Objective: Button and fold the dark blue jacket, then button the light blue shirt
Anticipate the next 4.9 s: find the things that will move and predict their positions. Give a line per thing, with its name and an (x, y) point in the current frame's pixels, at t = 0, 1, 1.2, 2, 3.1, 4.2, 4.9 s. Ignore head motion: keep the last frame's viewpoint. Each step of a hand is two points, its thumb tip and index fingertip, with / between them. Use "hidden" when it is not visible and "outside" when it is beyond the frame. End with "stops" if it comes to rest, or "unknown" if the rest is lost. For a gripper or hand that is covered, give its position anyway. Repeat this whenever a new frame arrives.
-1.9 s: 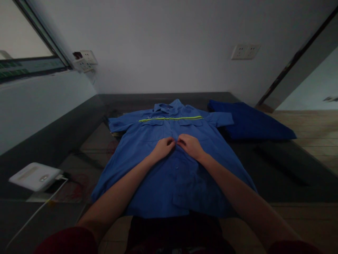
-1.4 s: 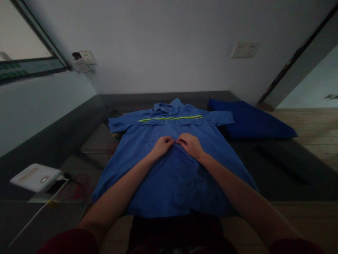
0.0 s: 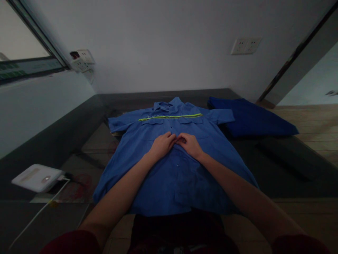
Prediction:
left hand: (176, 141)/(175, 142) (176, 139)/(174, 143) (175, 139)/(175, 143) (174, 142)/(176, 139) (172, 155)/(174, 144) (178, 158)/(174, 157) (177, 149)/(176, 151)
right hand: (176, 142)/(176, 142) (177, 142)/(178, 143) (176, 141)/(179, 144) (179, 152)/(182, 154) (179, 158)/(184, 154) (185, 156)/(184, 156) (186, 151)/(183, 150)

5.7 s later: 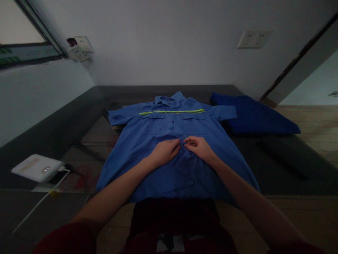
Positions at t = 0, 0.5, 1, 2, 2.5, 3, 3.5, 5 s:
right hand: (184, 145)/(182, 144) (182, 142)/(181, 141) (184, 146)/(183, 145) (181, 150)/(182, 150) (186, 144)/(185, 143) (184, 145)/(184, 147) (183, 148)/(184, 149) (181, 150)/(187, 152)

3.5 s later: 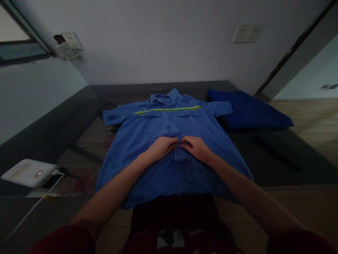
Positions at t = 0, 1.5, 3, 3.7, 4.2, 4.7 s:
right hand: (180, 146)/(181, 147) (178, 148)/(184, 149) (182, 141)/(182, 145) stops

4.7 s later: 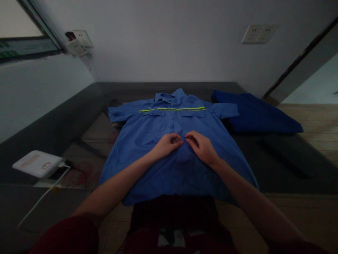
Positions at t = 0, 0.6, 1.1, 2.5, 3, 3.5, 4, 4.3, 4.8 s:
left hand: (184, 143)/(182, 144) (185, 147)/(180, 147) (185, 145)/(179, 148) (182, 143)/(179, 148) (183, 146)/(180, 150) (183, 144)/(180, 149) (183, 143)/(178, 149) (180, 151)/(179, 151) (183, 168)/(183, 168)
right hand: (187, 140)/(185, 141) (186, 141)/(187, 144) (186, 140)/(188, 143) (186, 141)/(188, 143) (184, 141)/(188, 143) (183, 150)/(185, 151) (173, 178)/(175, 171) (178, 173)/(177, 172) (192, 166)/(192, 165)

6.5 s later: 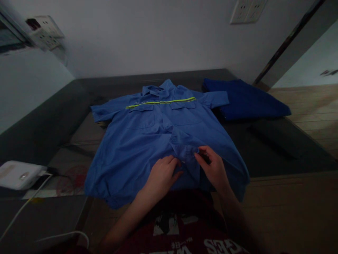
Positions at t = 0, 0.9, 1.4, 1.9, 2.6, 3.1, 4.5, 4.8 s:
left hand: (181, 172)/(180, 168) (174, 166)/(173, 171) (175, 165)/(175, 168) (174, 164)/(174, 166) (172, 164)/(174, 168) (171, 166)/(175, 167) (175, 164)/(172, 173) (174, 165)/(172, 171)
right hand: (195, 153)/(195, 152) (185, 164)/(180, 165) (184, 160)/(182, 161) (182, 163)/(179, 162) (183, 162)/(177, 164) (178, 164)/(179, 165) (181, 169)/(177, 171) (181, 169)/(177, 168)

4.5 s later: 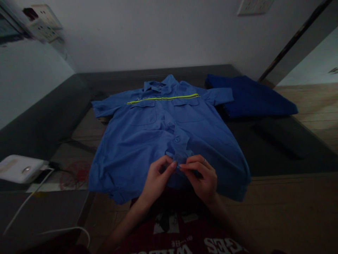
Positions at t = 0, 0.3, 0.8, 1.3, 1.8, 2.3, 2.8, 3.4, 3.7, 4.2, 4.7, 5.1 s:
left hand: (177, 162)/(174, 171) (176, 162)/(175, 168) (177, 165)/(178, 165) (179, 165)/(177, 166) (178, 163)/(175, 172) (176, 160)/(170, 169) (178, 159)/(174, 169) (179, 161)/(175, 172) (179, 163)/(176, 169) (171, 168)/(178, 160) (173, 168)/(180, 168) (171, 174)/(179, 168)
right hand: (183, 167)/(179, 168) (183, 166)/(179, 166) (185, 165)/(180, 166) (186, 165)/(181, 162) (182, 169)/(181, 160) (181, 166)/(175, 162) (183, 166)/(180, 161) (183, 166)/(180, 164) (187, 162)/(186, 162) (185, 171)/(186, 157) (189, 168)/(181, 163) (192, 170)/(184, 168)

